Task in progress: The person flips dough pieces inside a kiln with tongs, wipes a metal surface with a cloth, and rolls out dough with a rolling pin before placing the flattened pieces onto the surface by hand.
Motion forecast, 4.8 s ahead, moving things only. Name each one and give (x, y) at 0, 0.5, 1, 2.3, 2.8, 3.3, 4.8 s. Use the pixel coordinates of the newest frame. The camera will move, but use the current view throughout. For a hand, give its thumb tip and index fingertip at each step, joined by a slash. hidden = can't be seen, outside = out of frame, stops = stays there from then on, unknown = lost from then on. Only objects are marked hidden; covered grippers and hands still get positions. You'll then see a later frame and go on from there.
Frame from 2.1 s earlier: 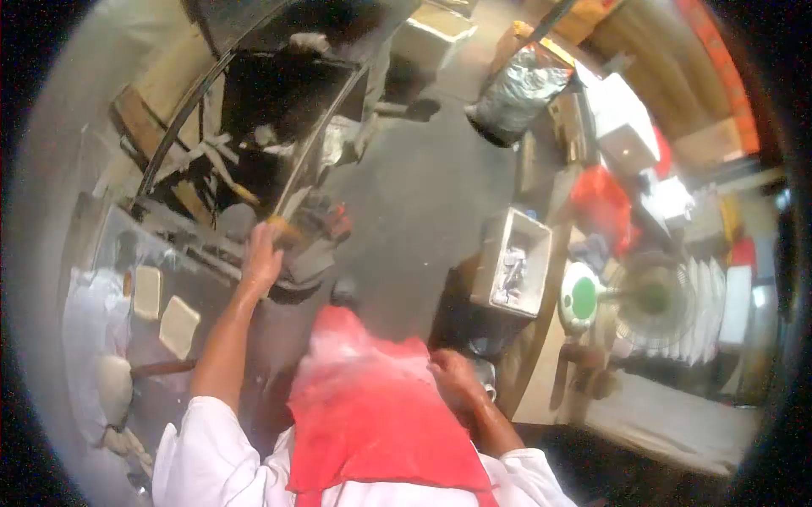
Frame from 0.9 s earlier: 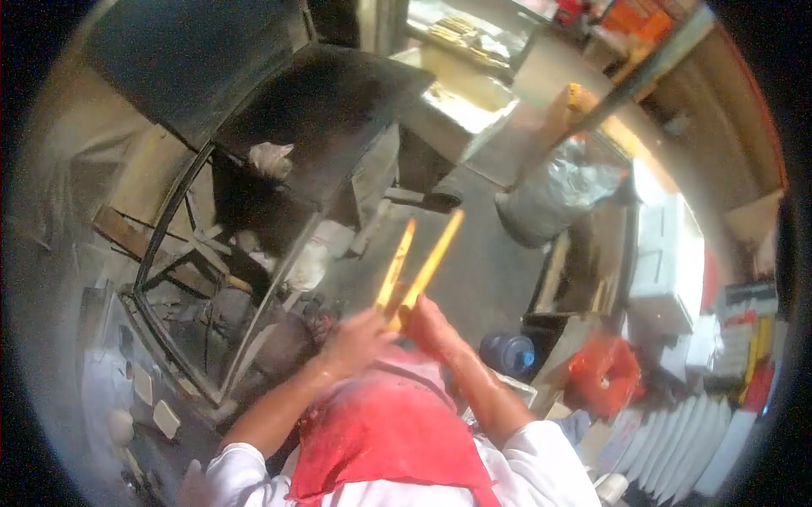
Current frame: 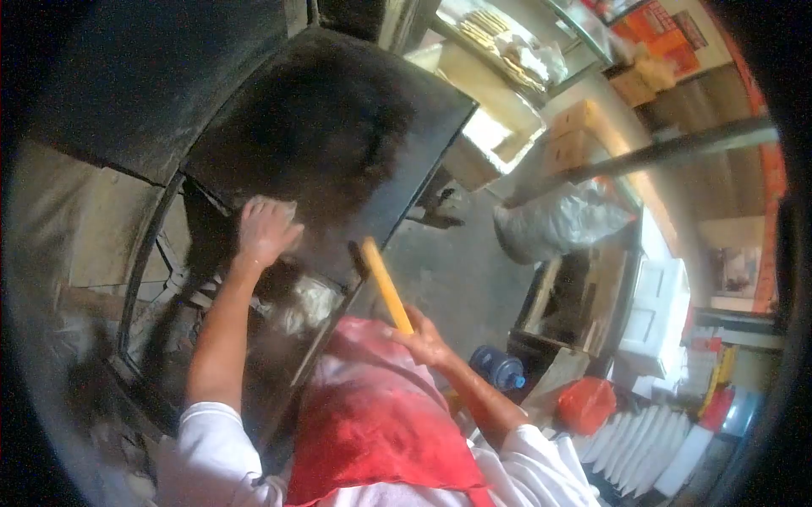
wooden tongs: (387, 289) (387, 295) (341, 270) (397, 152) (344, 176) (329, 189) (488, 122)
crumpled cloth: (277, 218) (276, 240) (216, 330) hidden hidden hidden hidden
dark metal kiln cover plate: (327, 152) (322, 155) (273, 233) (230, 289) stops
rectangular baked flatbread: hidden hidden hidden (366, 173) (318, 189) (310, 193) (470, 116)
rectangular baked flatbread: hidden hidden hidden (311, 201) (311, 201) (311, 200) (454, 128)
left hand: (298, 226)/(289, 206) (284, 229)/(279, 229) (232, 322)/(228, 320) (380, 390)/(374, 384) (369, 372)/(366, 370) (362, 382)/(361, 375) (490, 383)/(481, 392)
right hand: (384, 332)/(402, 304) (382, 333)/(387, 322) (359, 319)/(373, 283) (420, 137)/(408, 132) (370, 169)/(368, 159) (352, 190)/(341, 181) (505, 141)/(505, 129)

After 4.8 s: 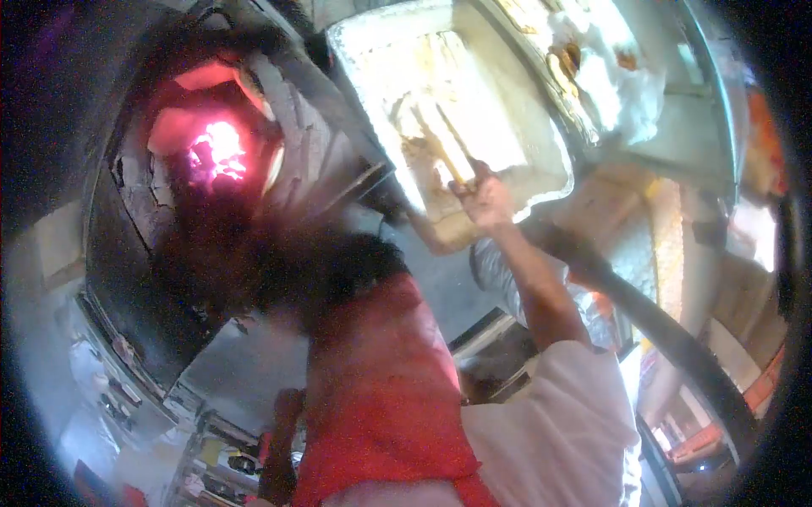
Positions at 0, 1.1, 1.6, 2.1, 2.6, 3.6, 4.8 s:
wooden tongs: (449, 146) (256, 61) (270, 65) (358, 123) (497, 179) (261, 157) (480, 232)
rectangular baked flatbread: (254, 93) (224, 78) (244, 74) (305, 62) hidden hidden hidden
rectangular baked flatbread: (206, 76) (206, 76) (233, 70) (275, 58) hidden hidden hidden
rectangular baked flatbread: (273, 165) (273, 165) (273, 165) (273, 165) (273, 165) (239, 161) hidden
left hand: (306, 398)/(298, 398) (293, 374)/(292, 366) (298, 370)/(303, 366) (283, 368)/(292, 362) (283, 369)/(279, 360) (300, 339)/(299, 332) (276, 347)/(278, 344)
right hand: (453, 186)/(477, 165) (278, 61)/(290, 45) (294, 51)/(289, 34) (378, 193)/(412, 153) (486, 216)/(493, 215) (306, 173)/(300, 148) (496, 270)/(496, 267)

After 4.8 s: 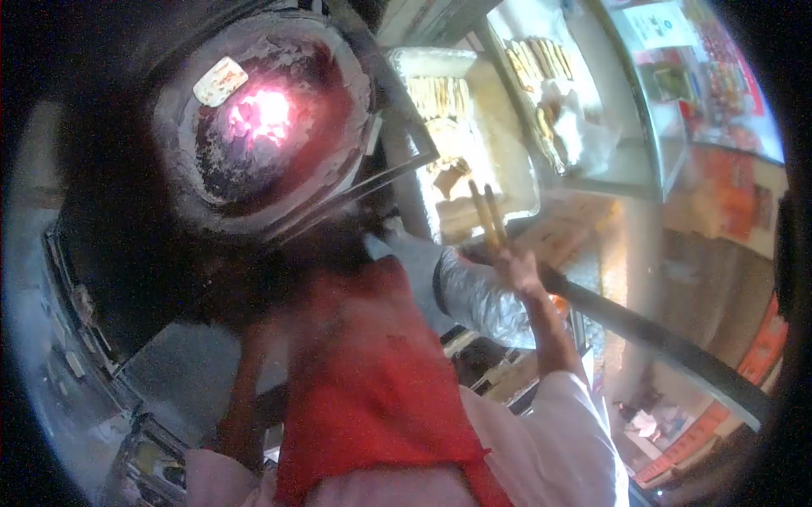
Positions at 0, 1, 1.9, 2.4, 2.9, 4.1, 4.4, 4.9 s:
wooden tongs: (488, 218) (325, 48) (514, 228) (404, 368) (384, 308) (357, 333) (362, 308) (372, 286)
crumpled cloth: (84, 302) (84, 302) (84, 302) (84, 302) (84, 302) (98, 217) (136, 178) (188, 145)
dark metal kiln cover plate: (140, 247) (140, 247) (140, 247) (140, 247) (140, 247) (191, 162) (248, 130) (300, 104)
rectangular baked flatbread: (219, 81) (282, 71) (461, 97) hidden hidden hidden hidden hidden
left hand: (263, 329)/(265, 326) (278, 354)/(281, 349) (242, 319)/(243, 313) (248, 327)/(248, 325) (136, 293)/(137, 291) (107, 219)/(110, 217) (139, 175)/(142, 176) (179, 141)/(178, 138)
right hand: (501, 245)/(497, 246) (307, 28)/(303, 29) (479, 278)/(489, 282) (396, 388)/(398, 393) (374, 342)/(375, 339) (352, 360)/(360, 359) (362, 332)/(362, 335) (360, 304)/(366, 308)

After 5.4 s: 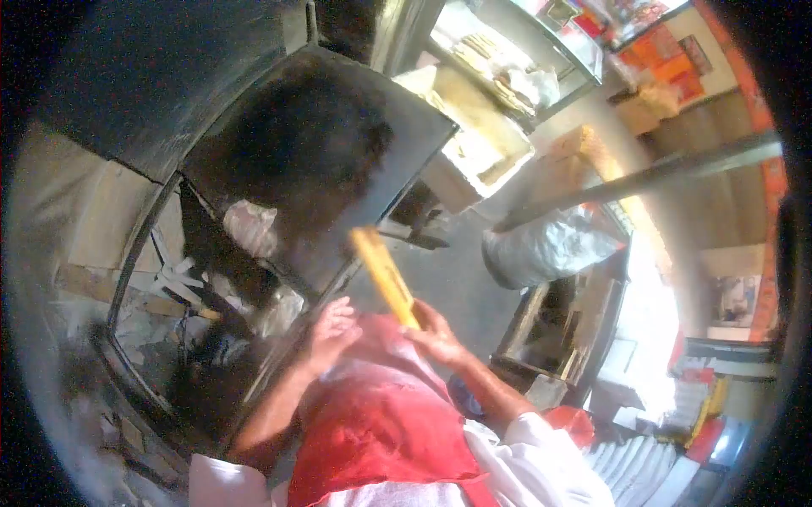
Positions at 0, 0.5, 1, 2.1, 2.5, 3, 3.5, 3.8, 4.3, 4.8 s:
wooden tongs: (384, 279) (296, 388) (219, 458) (114, 425) (109, 418) stops
wooden rolling pin: hidden hidden (147, 476) (147, 476) (147, 476) (156, 483) (177, 486) (174, 491) outside (159, 504)
left hand: (356, 329)/(345, 300) (321, 428)/(315, 403) (239, 487)/(223, 491) (130, 486)/(117, 487) outside outside/(149, 504) (166, 504)/(155, 499) (169, 505)/(155, 499) (149, 504)/(143, 496) (153, 498)/(141, 491)
right hand: (398, 330)/(408, 300) (370, 410)/(364, 380) (447, 394)/(444, 384) (275, 466)/(270, 457) (175, 502)/(163, 494) (175, 494)/(158, 486) (192, 492)/(178, 483) (188, 498)/(174, 488) outside/(166, 505) (164, 506)/(150, 491)

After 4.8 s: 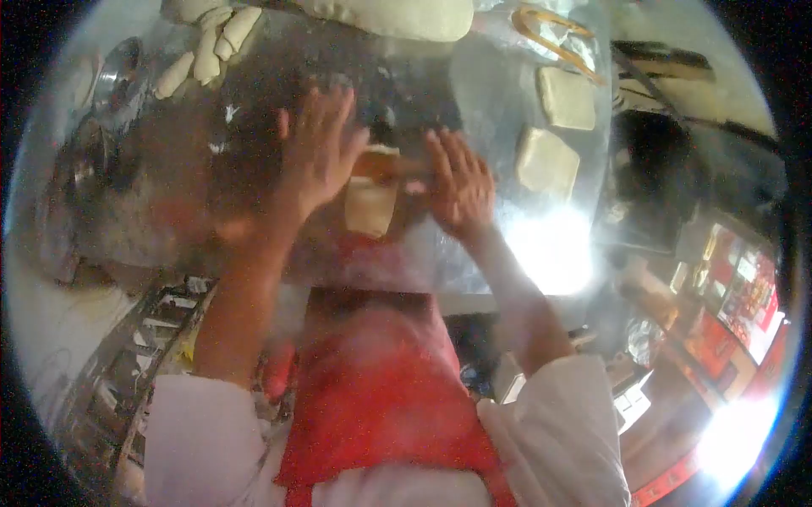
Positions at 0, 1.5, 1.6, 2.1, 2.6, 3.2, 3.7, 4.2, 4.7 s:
wooden rolling pin: (387, 166) (458, 54) (458, 54) (458, 54) (458, 54) (458, 125) (481, 194) (391, 173) (394, 203)
small dough piece: (372, 193) (380, 170) (379, 173) (376, 189) (387, 172) (388, 177) (388, 189) (375, 184) (379, 178)
left hand: (360, 136)/(348, 93) (358, 183)/(356, 172) (358, 166)/(355, 152) (358, 209)/(374, 198) (426, 170)/(423, 131) (430, 154)/(419, 103) (415, 178)/(398, 127) (370, 148)/(354, 101) (380, 177)/(360, 120)
right hand: (409, 186)/(433, 134) (383, 207)/(417, 167) (382, 203)/(421, 159) (386, 199)/(428, 152) (475, 108)/(484, 78) (484, 174)/(494, 156) (500, 245)/(511, 225) (414, 177)/(438, 130) (412, 201)/(440, 158)

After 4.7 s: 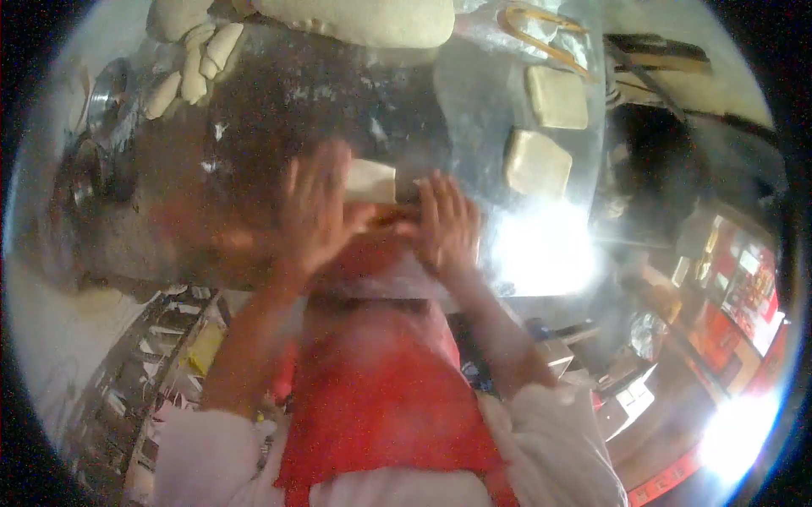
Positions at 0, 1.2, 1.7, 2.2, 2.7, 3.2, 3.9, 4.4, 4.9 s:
wooden rolling pin: (381, 215) (400, 229) (413, 272) (354, 179) (348, 167) (387, 256) (396, 267) (377, 231) (375, 216)
small dough piece: (365, 190) (360, 181) (334, 188) (337, 190) (338, 189) (335, 183) (371, 208) stops
left hand: (366, 190)/(343, 135) (358, 175)/(346, 138) (291, 197)/(292, 188) (319, 144)/(302, 104) (322, 151)/(291, 102) (306, 172)/(301, 166) (325, 228)/(314, 201) (349, 225)/(321, 184) (352, 227)/(328, 185)
right hand: (400, 211)/(426, 167) (429, 249)/(423, 218) (455, 286)/(453, 263) (377, 185)/(399, 140) (370, 166)/(389, 115) (422, 269)/(416, 248) (430, 283)/(432, 248) (407, 230)/(424, 185) (401, 223)/(427, 174)

